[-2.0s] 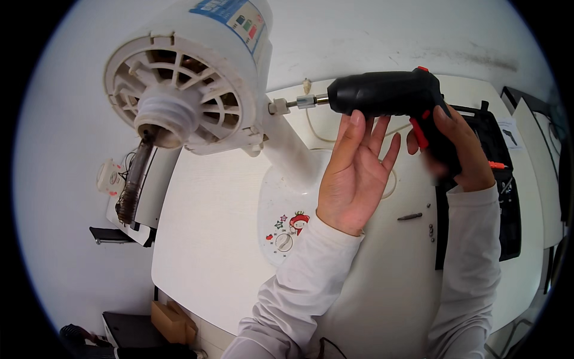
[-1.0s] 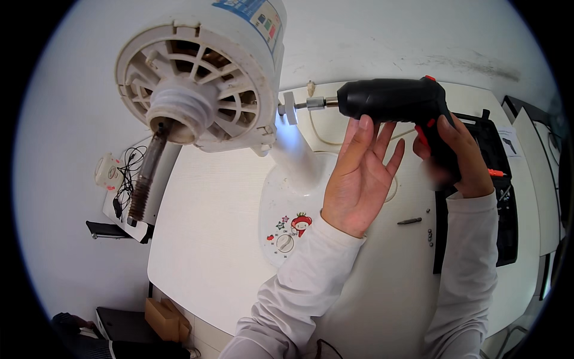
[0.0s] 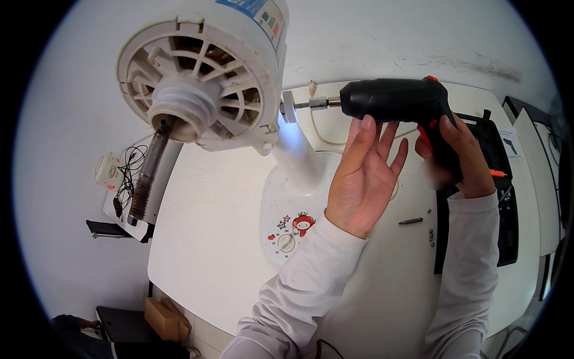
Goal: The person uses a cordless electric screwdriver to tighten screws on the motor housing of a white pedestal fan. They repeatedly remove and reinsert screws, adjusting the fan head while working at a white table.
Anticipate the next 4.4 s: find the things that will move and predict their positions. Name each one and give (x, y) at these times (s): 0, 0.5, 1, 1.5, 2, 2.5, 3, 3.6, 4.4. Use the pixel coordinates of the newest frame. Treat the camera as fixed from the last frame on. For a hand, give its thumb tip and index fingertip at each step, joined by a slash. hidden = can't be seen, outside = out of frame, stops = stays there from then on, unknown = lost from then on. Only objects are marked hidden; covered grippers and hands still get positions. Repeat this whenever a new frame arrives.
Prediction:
left hand: (361, 117)/(373, 106) (361, 118)/(372, 106) (276, 120)/(314, 94) (279, 113)/(294, 102) (296, 111)/(315, 94) (297, 109)/(318, 90) (296, 109)/(320, 90) (300, 109)/(314, 92) (299, 109)/(311, 90)

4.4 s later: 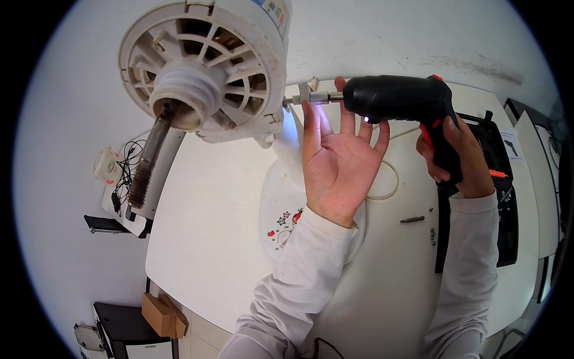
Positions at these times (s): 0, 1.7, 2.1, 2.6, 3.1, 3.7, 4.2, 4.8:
black and red cordless screwdriver: (414, 99) (408, 99) (426, 93) (422, 94) (419, 96) stops
metal bolt with white wing knob: (299, 99) hidden hidden hidden hidden (315, 105) stops
left hand: (304, 103)/(316, 84) (311, 111)/(324, 94) (305, 104)/(319, 87) (303, 105)/(318, 86) (315, 105)/(321, 87) (323, 104)/(327, 87) (322, 104)/(326, 86) (316, 104)/(323, 92)
right hand: (449, 111)/(425, 122) (452, 111)/(425, 117) (465, 108)/(431, 112) (459, 109)/(428, 112) (455, 110)/(426, 113) stops

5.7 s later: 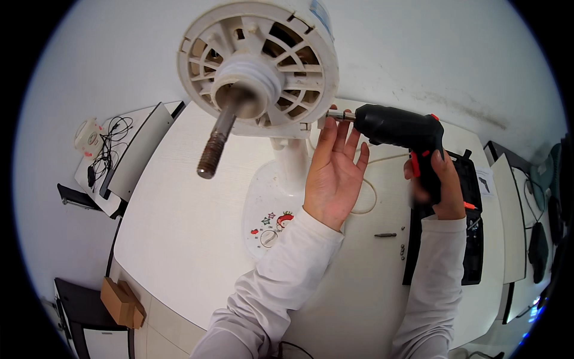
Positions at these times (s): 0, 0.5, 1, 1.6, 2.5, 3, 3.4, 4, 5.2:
black and red cordless screwdriver: (411, 129) (417, 124) (424, 123) (416, 122) (446, 230) (416, 283) (409, 275) (408, 274) (388, 333)
metal bolt with white wing knob: (321, 121) hidden hidden hidden (330, 237) (330, 277) (325, 276) (335, 305) (343, 277)
left hand: (326, 122)/(334, 114) (274, 175)/(275, 160) (298, 152)/(313, 141) (312, 114)/(316, 106) (330, 244)/(336, 237) (331, 279)/(341, 269) (319, 271)/(336, 267) (330, 302)/(331, 297) (311, 276)/(311, 264)
right hand: (439, 145)/(413, 144) (442, 145)/(416, 146) (444, 145)/(418, 152) (445, 145)/(418, 148) (469, 263)/(442, 266) (426, 325)/(424, 302) (414, 312)/(412, 302) (412, 313)/(431, 296) (351, 285)/(349, 269)

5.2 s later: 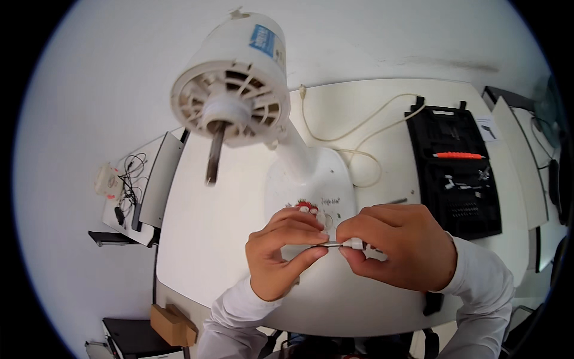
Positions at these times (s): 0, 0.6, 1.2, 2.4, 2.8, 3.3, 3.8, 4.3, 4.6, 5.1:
metal bolt with white wing knob: (348, 244) (297, 125) (290, 117) (305, 117) (290, 115) (305, 109) (290, 119) stops
left hand: (323, 249)/(320, 238) (276, 172)/(236, 137) (282, 159)/(242, 116) (286, 150)/(259, 116) (284, 146)/(241, 114) unknown
right hand: (354, 249)/(346, 235) (313, 132)/(308, 118) (317, 127)/(309, 111) (310, 129)/(310, 116) (314, 124)/(302, 111) (309, 117)/(308, 108) (305, 126)/(302, 113) (304, 124)/(301, 112) (305, 120)/(300, 109) (302, 124)/(303, 115)

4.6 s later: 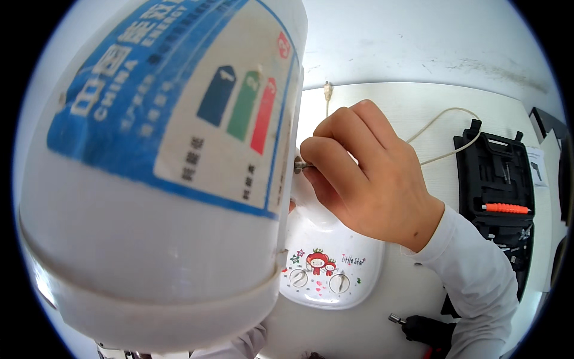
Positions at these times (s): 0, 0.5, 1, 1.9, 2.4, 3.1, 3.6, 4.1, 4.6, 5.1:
metal bolt with white wing knob: (305, 165) (304, 164) (313, 167) (325, 161) (327, 162) (331, 164) (333, 150) (324, 164) (327, 169) (328, 173)
right hand: (326, 163)/(317, 155) (320, 171)/(323, 161) (316, 178)/(322, 167) (319, 175)/(322, 155) (320, 178)/(322, 164) (327, 184)/(318, 163) (338, 162)/(324, 142) (352, 155)/(312, 150) (346, 161)/(315, 155) (346, 183)/(320, 172)

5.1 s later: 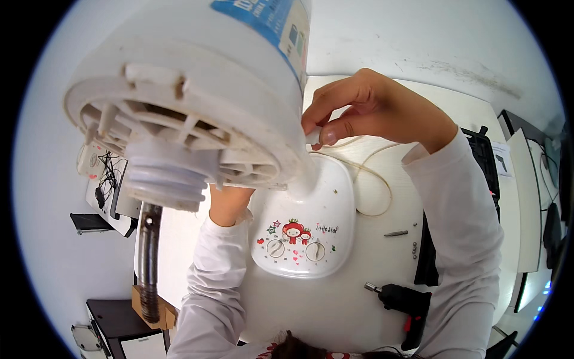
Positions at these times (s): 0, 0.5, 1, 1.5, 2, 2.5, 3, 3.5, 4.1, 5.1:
metal bolt with white wing knob: (312, 136) (313, 118) (296, 130) (289, 131) (283, 131) (289, 124) hidden hidden hidden (331, 125)
left hand: (267, 167)/(255, 145) (265, 186)/(244, 131) (249, 167)/(221, 84) (254, 156)/(228, 87) (260, 145)/(237, 87) (267, 156)/(249, 108) (256, 187)/(230, 143) (298, 133)/(316, 117) (304, 114)/(322, 108) (305, 116)/(317, 107)
right hand: (327, 145)/(305, 136) (317, 121)/(305, 121) (302, 144)/(308, 129) (299, 148)/(291, 123) (300, 138)/(303, 128) (301, 140)/(308, 118) (299, 133)/(305, 121) (307, 124)/(312, 117) (322, 129)/(324, 96) (347, 128)/(342, 97)

